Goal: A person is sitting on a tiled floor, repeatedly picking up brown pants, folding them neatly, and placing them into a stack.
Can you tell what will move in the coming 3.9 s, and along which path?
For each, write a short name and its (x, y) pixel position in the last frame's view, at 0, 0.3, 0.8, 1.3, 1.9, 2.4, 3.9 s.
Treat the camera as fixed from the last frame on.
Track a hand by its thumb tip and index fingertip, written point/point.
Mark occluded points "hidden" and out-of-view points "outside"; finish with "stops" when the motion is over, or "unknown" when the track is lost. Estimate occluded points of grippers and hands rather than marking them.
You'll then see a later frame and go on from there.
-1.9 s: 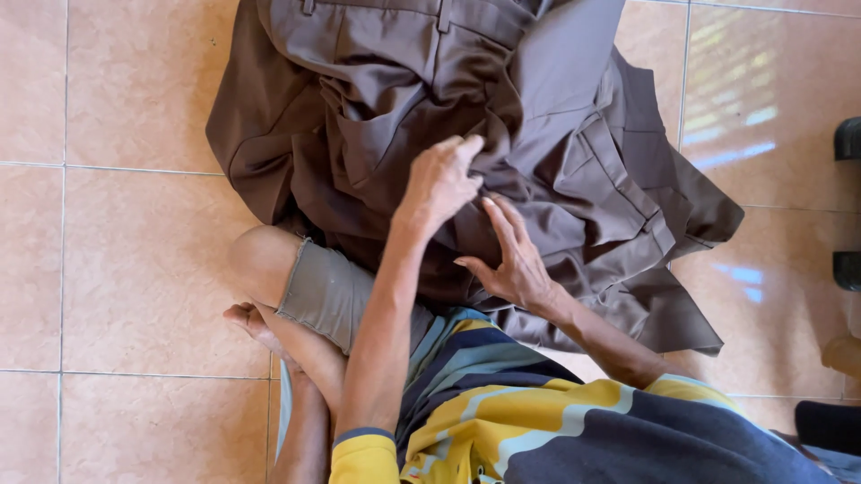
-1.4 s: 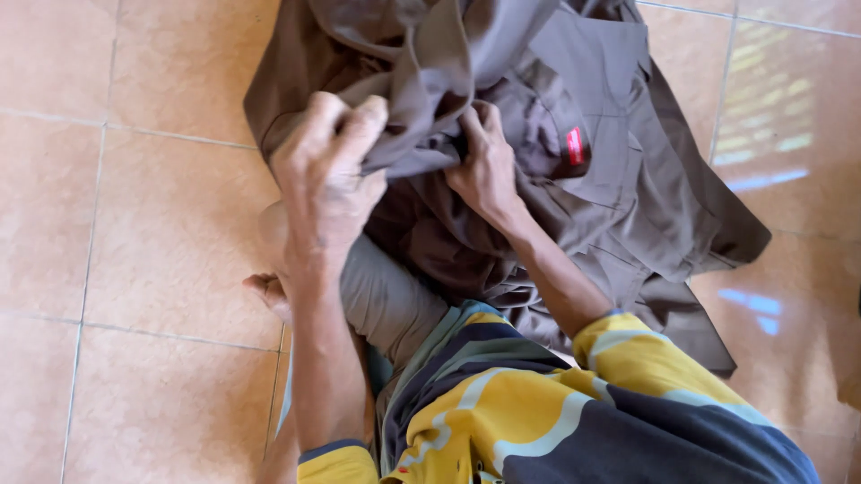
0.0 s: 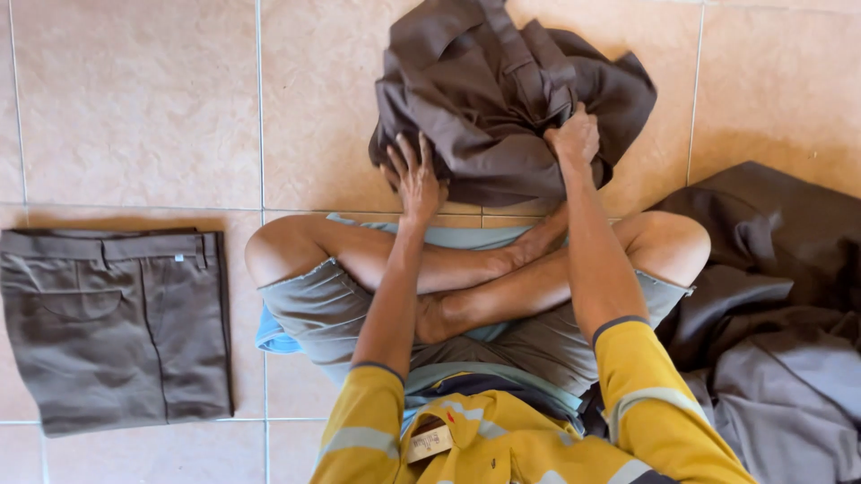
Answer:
brown pants: (498, 108) (482, 91) (482, 80) (449, 79) (421, 125) (414, 183) (464, 173)
left hand: (447, 186)/(421, 135) (415, 136)/(357, 102) (473, 190)/(480, 177) (394, 154)/(391, 138) (397, 185)/(383, 174) (390, 193)/(384, 168) (408, 182)/(377, 166)
right hand: (555, 132)/(578, 107) (545, 107)/(557, 99) (520, 130)/(546, 107) (473, 136)/(509, 120) (431, 236)/(431, 232) (494, 202)/(503, 179) (446, 231)/(446, 231)

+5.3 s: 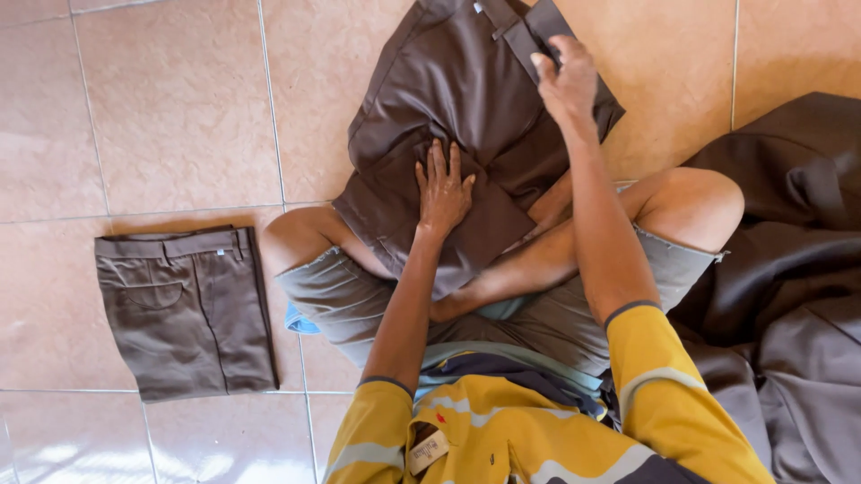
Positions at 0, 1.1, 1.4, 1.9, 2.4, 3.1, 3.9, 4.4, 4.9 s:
brown pants: (464, 128) (393, 167) (384, 175) (421, 173) (426, 163) (409, 174) (376, 136) (432, 109) (434, 104)
left hand: (471, 179)/(453, 144) (442, 214)/(417, 162) (402, 194)/(397, 176) (296, 156)/(309, 156) (292, 149)/(297, 144) (485, 161)/(497, 146) (238, 99)/(217, 87) (264, 71)/(249, 72) (230, 168)/(228, 180)
right hand: (539, 54)/(550, 40) (458, 194)/(432, 196) (414, 183)/(402, 168) (527, 142)/(546, 111) (553, 155)/(599, 116) (524, 182)/(515, 166) (400, 241)/(391, 206) (412, 202)/(415, 158) (580, 122)/(601, 128)

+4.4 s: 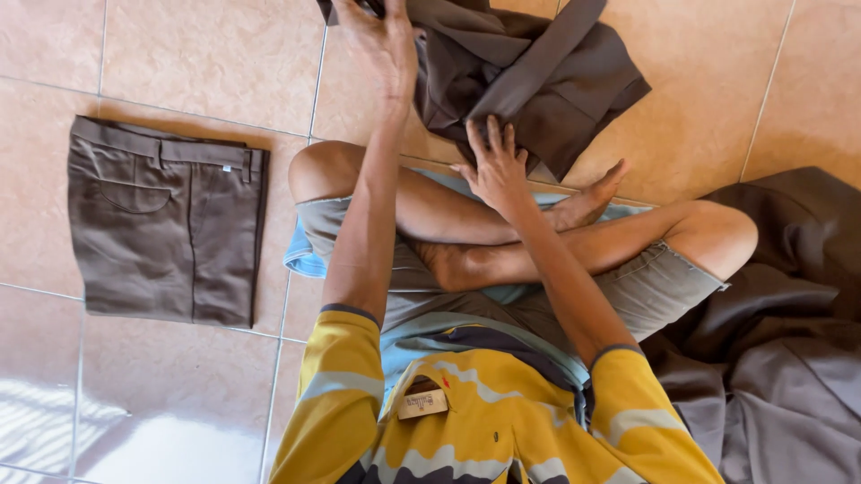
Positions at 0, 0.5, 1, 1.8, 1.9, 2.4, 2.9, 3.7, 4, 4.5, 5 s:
brown pants: (518, 74) (510, 74) (505, 82) (493, 98) (496, 99) (488, 91) (502, 81) (499, 27) (436, 43) (446, 62) (500, 44)
left hand: outside (286, 74)/(278, 87) (292, 78)/(279, 95) (283, 81)/(266, 93) (285, 81)/(268, 93) (280, 81)/(263, 95) (288, 78)/(236, 104) outside outside outside (287, 95)/(298, 78)
right hand: (453, 166)/(470, 123) (626, 134)/(644, 144) (616, 94)/(596, 73) (592, 129)/(590, 118) (595, 131)/(588, 121) (582, 130)/(576, 119) (604, 127)/(595, 117) (571, 99)/(572, 71) (558, 115)/(556, 106) (634, 92)/(621, 74) (633, 123)/(613, 115)

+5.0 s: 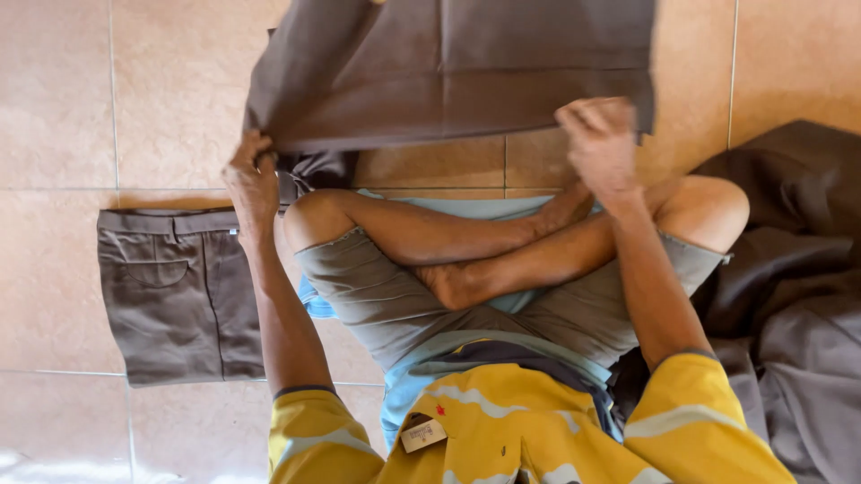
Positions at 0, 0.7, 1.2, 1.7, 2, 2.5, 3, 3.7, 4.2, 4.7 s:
brown pants: (437, 74) (422, 82) (427, 95) (426, 114) (423, 109) (426, 103) (425, 107) (425, 100) (386, 103) (457, 93)
left hand: (262, 157)/(270, 141) (382, 158)/(374, 123) (406, 161)/(408, 149) (409, 155)/(411, 160) (413, 156)/(416, 160) (412, 168)/(413, 165) (420, 165)/(412, 161) (425, 169)/(445, 145) (437, 169)/(448, 147) (448, 170)/(447, 145)
right hand: (576, 118)/(557, 115) (586, 119)/(609, 124) (613, 101)/(610, 123) (612, 107)/(626, 124) (610, 110)/(617, 128) (607, 122)/(626, 124) (596, 105)/(595, 69) (588, 74)/(589, 68) (511, 102)/(530, 103) (642, 78)/(657, 80)

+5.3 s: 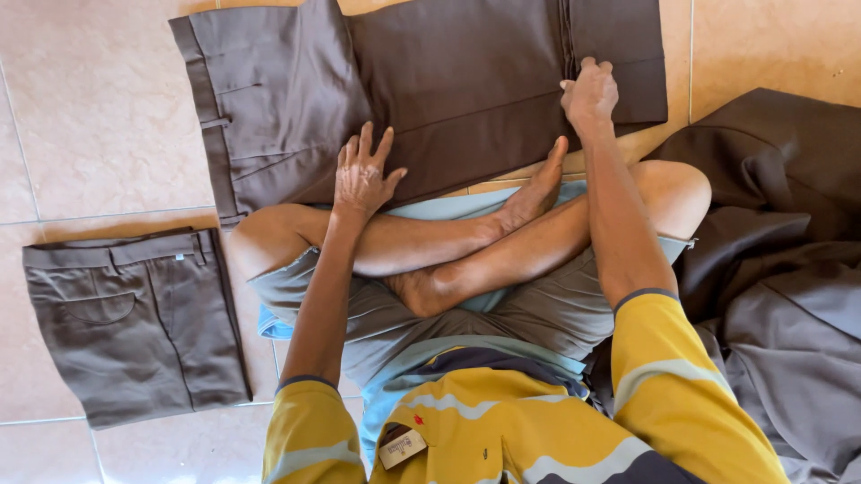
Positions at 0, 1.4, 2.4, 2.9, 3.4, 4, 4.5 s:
brown pants: (424, 97) (379, 95) (394, 88) (404, 95) (429, 80) (350, 105) (399, 83)
left hand: (405, 168)/(388, 128) (383, 155)/(376, 140) (409, 122)/(403, 121) (417, 126)/(413, 124) (465, 134)/(463, 124) (415, 151)/(432, 144) (368, 138)/(356, 139)
right hand: (567, 81)/(582, 73) (586, 73)/(589, 78) (579, 66)/(604, 78) (583, 82)/(596, 85) outside (448, 96)/(472, 99) (509, 88)/(510, 100)

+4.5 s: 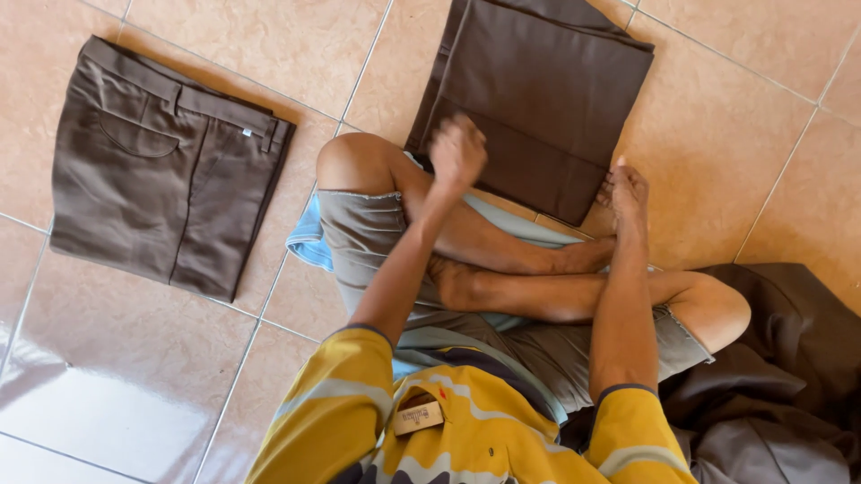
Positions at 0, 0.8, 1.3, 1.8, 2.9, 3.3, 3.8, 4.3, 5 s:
brown pants: (535, 105) (534, 101) (546, 93) (482, 35) (531, 77) (531, 83) (586, 100) (585, 105) (585, 97)
left hand: (479, 135)/(467, 129) (428, 104)/(411, 109) (468, 81)/(448, 70) (606, 35)/(629, 12) (514, 207)/(522, 181) (514, 206)/(520, 183) (483, 148)/(480, 143) (489, 171)/(487, 175) (501, 144)/(497, 149)
right hand: (613, 160)/(606, 171) (551, 130)/(587, 105) (565, 120)/(587, 106) unknown

